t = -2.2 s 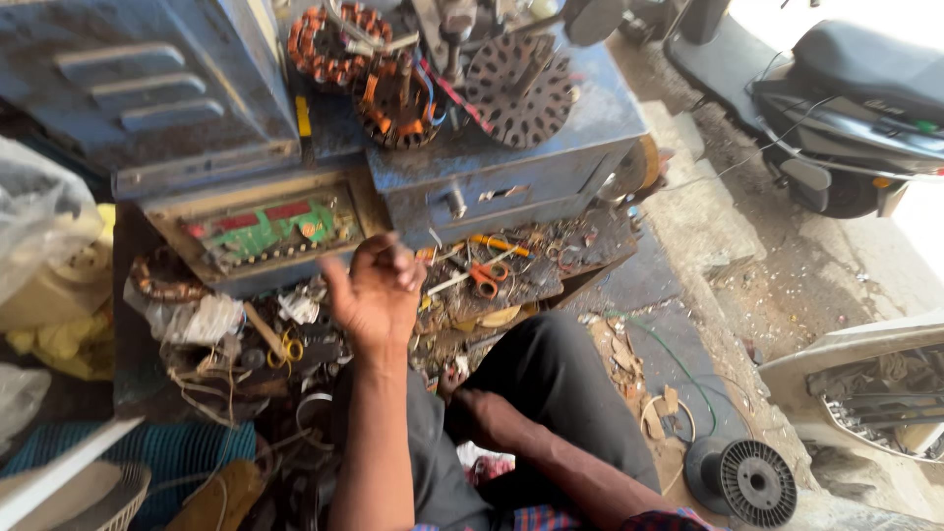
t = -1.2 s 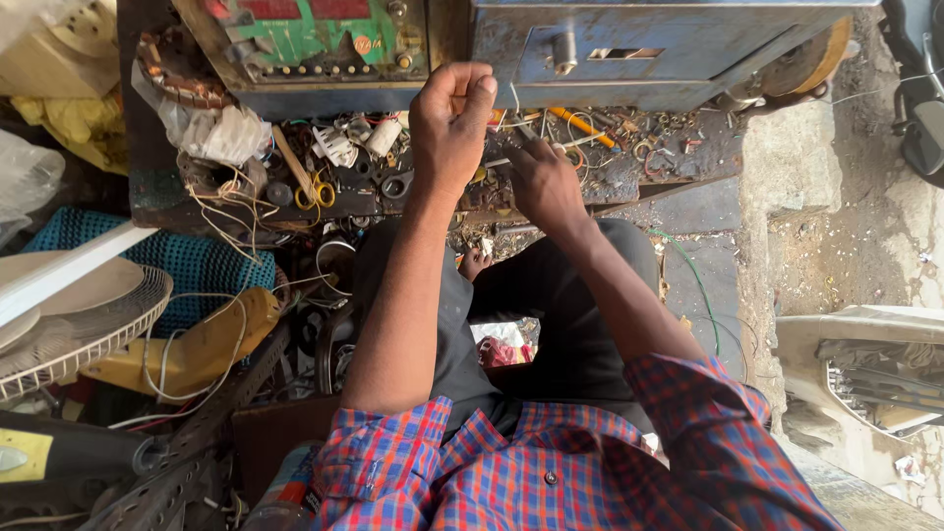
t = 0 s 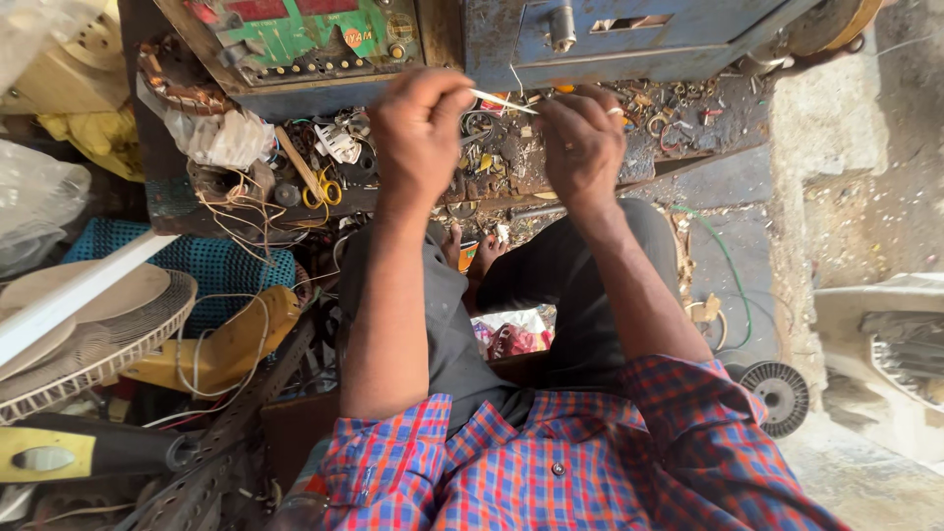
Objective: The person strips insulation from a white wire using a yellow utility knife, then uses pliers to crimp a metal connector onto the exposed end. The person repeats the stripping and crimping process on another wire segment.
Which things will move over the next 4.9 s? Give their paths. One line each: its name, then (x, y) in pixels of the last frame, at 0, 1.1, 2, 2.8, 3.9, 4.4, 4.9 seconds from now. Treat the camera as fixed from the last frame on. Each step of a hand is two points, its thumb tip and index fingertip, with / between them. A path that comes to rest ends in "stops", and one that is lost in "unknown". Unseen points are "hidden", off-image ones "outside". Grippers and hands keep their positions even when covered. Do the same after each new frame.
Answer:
white wire sleeve: (506, 103) (683, 124) (646, 98) (640, 94) (598, 121) (634, 127) (525, 112)
left hand: (467, 84)/(466, 85) (547, 165)/(538, 167) (519, 123)/(510, 130) (528, 124)/(514, 137) (519, 134)/(510, 148) (544, 165)/(539, 160) (455, 161)/(450, 161)
right hand: (537, 115)/(541, 103) (561, 163)/(556, 159) (741, 105)/(744, 96) (679, 122)/(710, 95) (645, 120)/(657, 103) (583, 143)/(574, 150) (549, 146)/(547, 122)

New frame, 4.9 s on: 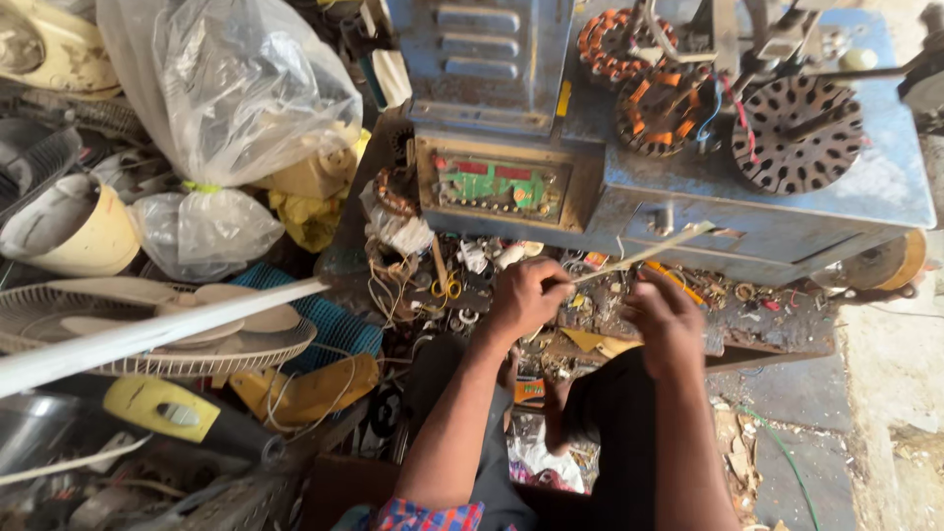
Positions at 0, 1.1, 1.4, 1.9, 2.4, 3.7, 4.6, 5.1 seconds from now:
white wire sleeve: (643, 254) (629, 294) (652, 312) (643, 306) (641, 297) (647, 302) (667, 258) (668, 245)
left hand: (568, 284)/(564, 283) (614, 278)/(613, 266) (637, 255)/(634, 247) (648, 254)/(651, 252) (637, 240)/(638, 234) (639, 242)/(640, 241) (652, 261)/(661, 250) (656, 254)/(655, 248)
right hand: (643, 294)/(644, 277) (645, 275)/(642, 282) (657, 260)/(647, 254) (654, 268)/(646, 262) (674, 251)/(659, 250) (647, 262)/(636, 260) (683, 264)/(681, 251) (665, 250)/(662, 245)

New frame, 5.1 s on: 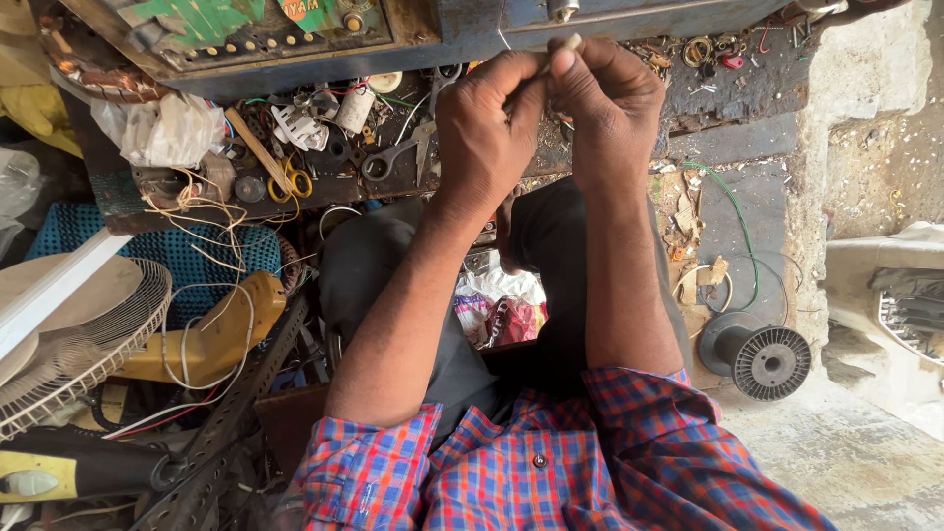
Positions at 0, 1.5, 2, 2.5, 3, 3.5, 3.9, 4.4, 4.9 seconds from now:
white wire sleeve: (565, 49) (542, 144) (539, 138) (532, 51) (520, 61) (481, 48) (491, 90) (529, 69) (534, 73)
left hand: (550, 73)/(547, 62) (562, 48)/(572, 61) (553, 25)/(568, 47) (536, 56)/(531, 47) (542, 48)/(550, 16) (509, 35)/(528, 20) (452, 9)/outside unknown
right hand: (562, 59)/(557, 50) (595, 37)/(568, 40) (594, 40)/(564, 52) (577, 50)/(574, 35) (565, 52)/(579, 19) (560, 57)/(572, 38) (502, 114)/(488, 104) (530, 87)/(511, 87) (537, 77)/(519, 72)

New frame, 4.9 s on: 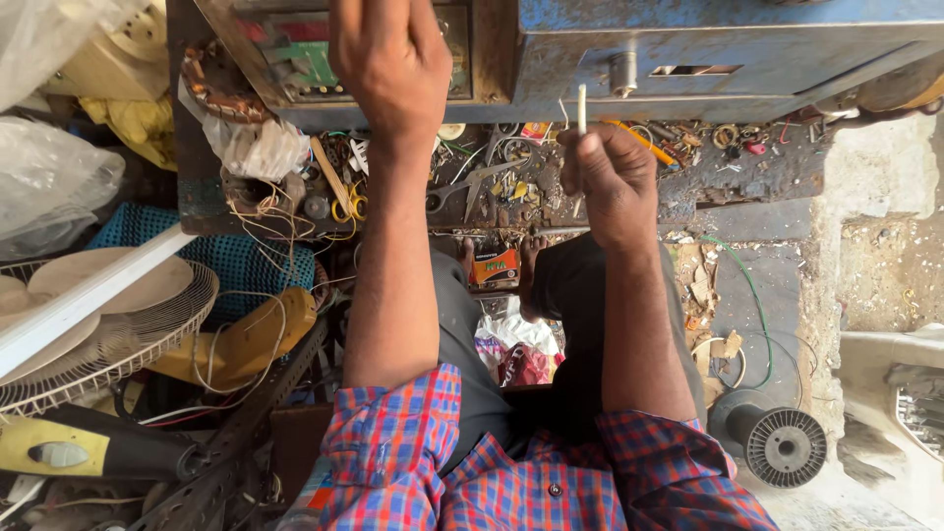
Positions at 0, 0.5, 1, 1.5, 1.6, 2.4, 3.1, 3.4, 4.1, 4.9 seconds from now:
white wire sleeve: (581, 136) (597, 160) (605, 183) (566, 163) (569, 162) (596, 204) (595, 212) (595, 217) (588, 234) (586, 232)
yellow utility knife: hidden (518, 158) (521, 152) (521, 142) (534, 150) (578, 167) (584, 166) (591, 166) (598, 170) (589, 168)
right hand: (584, 140)/(567, 133) (568, 168)/(563, 156) (571, 179)/(570, 169) (566, 178)/(561, 155) (572, 176)/(565, 153) (600, 170)/(593, 155) (596, 170)/(591, 160) (595, 171)/(591, 170) (589, 170)/(582, 173) (586, 171)/(579, 175)

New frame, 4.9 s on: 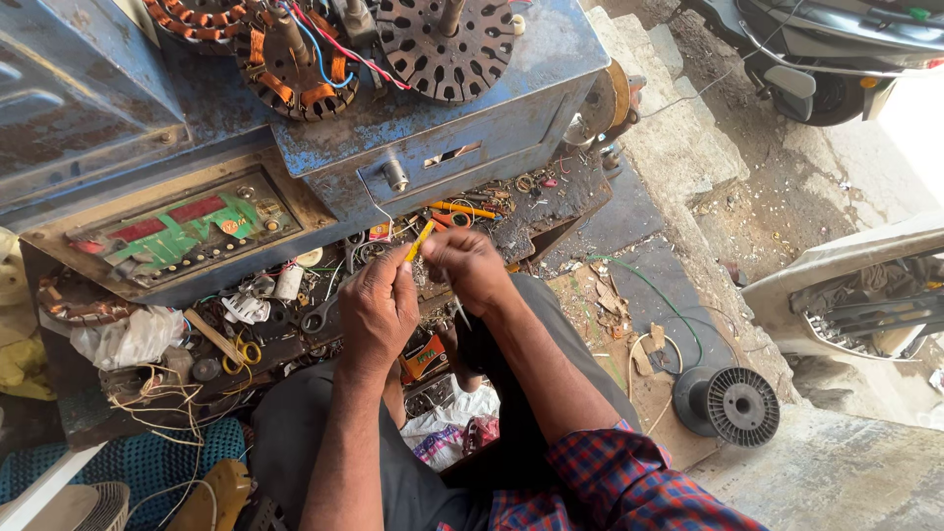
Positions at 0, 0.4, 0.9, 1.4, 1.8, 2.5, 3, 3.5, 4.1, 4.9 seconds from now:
white wire sleeve: (451, 292) (454, 271) hidden hidden hidden (454, 284) (458, 283) (453, 304) (398, 264) (376, 236)
yellow utility knife: (416, 245) (363, 228) (404, 250) (412, 246) (410, 245) (414, 245) (416, 247) (400, 255) (350, 245) (257, 255)
left hand: (404, 262)/(407, 244) (375, 258)/(369, 237) (394, 268)/(392, 241) (401, 266)/(400, 236) (398, 265)/(396, 237) (405, 268)/(401, 238) (407, 265)/(403, 240) (405, 263)/(396, 245) (370, 252)/(375, 257) (291, 258)/(287, 244)
right hand: (428, 248)/(426, 252) (451, 237)/(442, 238) (435, 252)/(428, 261) (434, 245)/(428, 253) (431, 249)/(426, 244) (437, 241)/(432, 243) (439, 239)/(434, 240) (423, 260)/(420, 238) (416, 273)/(410, 265) (459, 226)/(455, 217)

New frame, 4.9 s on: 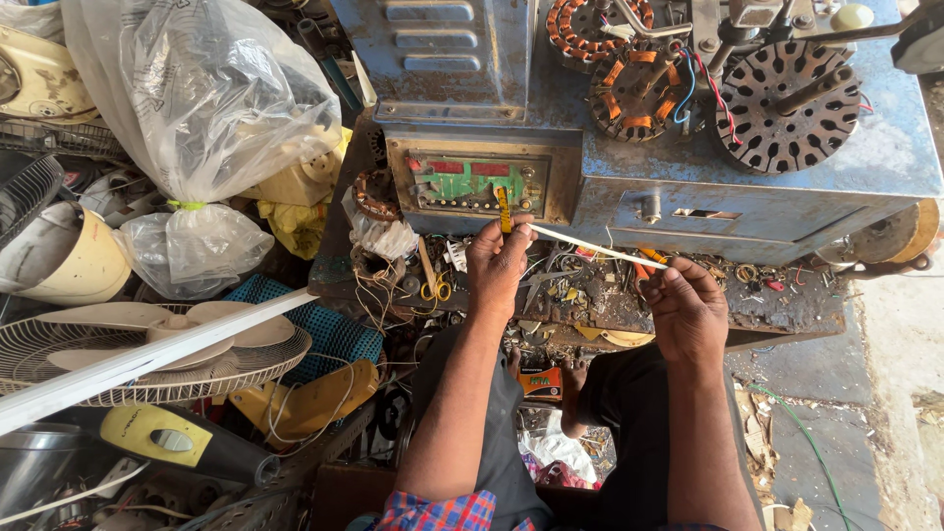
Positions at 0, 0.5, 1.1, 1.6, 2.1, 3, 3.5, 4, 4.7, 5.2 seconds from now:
white wire sleeve: (597, 246) (606, 244) (611, 253) (612, 255) (600, 221) (603, 254) (629, 247) (643, 261) (645, 263) (641, 291)
yellow utility knife: (504, 215) (512, 217) (520, 218) (521, 217) (528, 221) (595, 260) (599, 260) (606, 268) stops
left hand: (526, 230)/(528, 218) (533, 235)/(537, 224) (543, 233)/(544, 231) (544, 233)/(545, 231) (550, 241)/(552, 231) (608, 276)/(610, 270) (612, 274)/(612, 268) (614, 284)/(612, 276) (617, 279)/(614, 271) (605, 298)/(606, 294)
right hand: (673, 274)/(674, 264) (683, 270)/(682, 259) (690, 267)/(690, 269) (691, 265)/(688, 267) (672, 269)/(674, 258) (633, 280)/(631, 272) (621, 285)/(621, 269) (639, 279)/(635, 268) (638, 278)/(634, 268) (688, 281)/(670, 283)

